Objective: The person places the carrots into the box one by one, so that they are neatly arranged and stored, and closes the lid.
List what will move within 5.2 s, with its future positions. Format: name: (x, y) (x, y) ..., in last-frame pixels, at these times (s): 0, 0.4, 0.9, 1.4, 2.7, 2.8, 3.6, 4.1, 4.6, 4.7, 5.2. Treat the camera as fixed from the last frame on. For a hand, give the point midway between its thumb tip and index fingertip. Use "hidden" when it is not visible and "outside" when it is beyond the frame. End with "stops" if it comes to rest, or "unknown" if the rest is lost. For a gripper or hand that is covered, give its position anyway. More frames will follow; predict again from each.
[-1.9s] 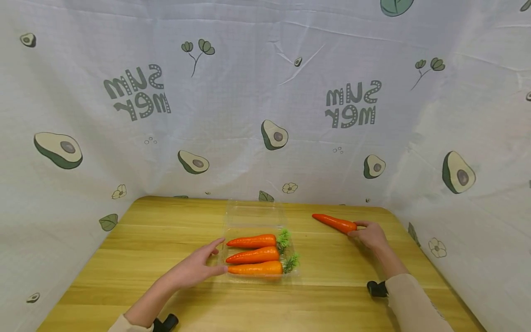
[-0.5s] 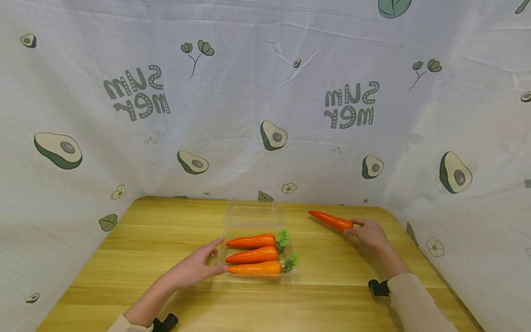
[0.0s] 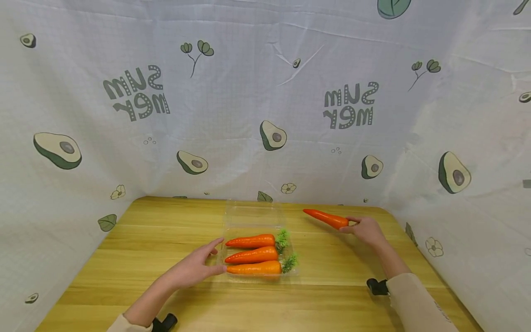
orange carrot with green top: (329, 219) (324, 218) (317, 217) (309, 217) (284, 225) (281, 225) (265, 230) (254, 237) (253, 239) stops
right hand: (354, 225) (350, 224) (343, 222) (335, 222) (310, 227) (307, 227) (290, 231) (280, 236) (276, 239) stops

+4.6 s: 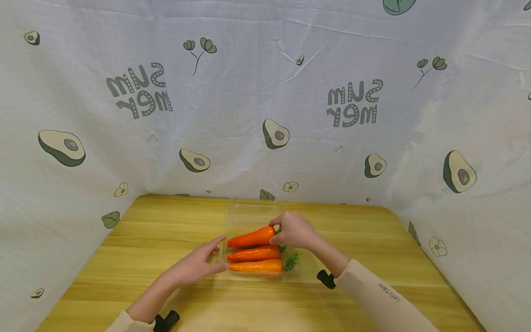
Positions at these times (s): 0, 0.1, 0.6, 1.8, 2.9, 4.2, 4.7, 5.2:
left hand: (236, 251) (236, 251) (236, 251) (236, 242) (233, 220) (237, 221) (238, 219) (238, 216)
right hand: (278, 237) (277, 238) (278, 241) (290, 224) (302, 214) (295, 220) stops

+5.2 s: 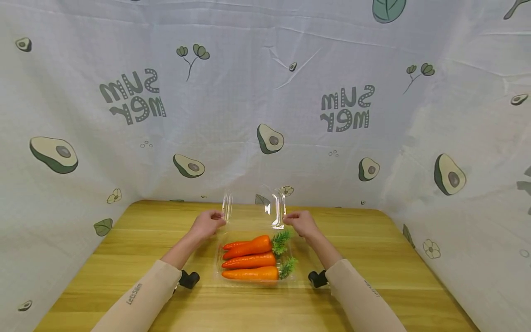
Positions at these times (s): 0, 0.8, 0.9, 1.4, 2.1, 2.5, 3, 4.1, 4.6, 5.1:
clear plastic box with hinged lid: (254, 240) (253, 238) (254, 238) (254, 239) (254, 243) (254, 246) (255, 249) (254, 252) stops
left hand: (233, 220) (230, 211) (230, 211) (230, 208) (228, 211) (223, 215) (224, 224) (225, 248) (226, 254) (225, 267)
right hand: (294, 221) (295, 216) (295, 216) (296, 214) (300, 219) (301, 223) (307, 227) (303, 249) (301, 260) (302, 267)

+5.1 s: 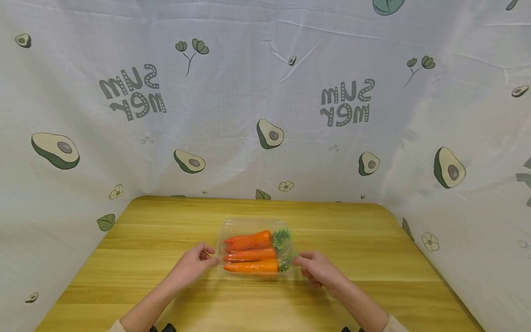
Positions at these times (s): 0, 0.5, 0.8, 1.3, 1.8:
left hand: (226, 261) (229, 273) stops
right hand: (302, 260) (299, 272) stops

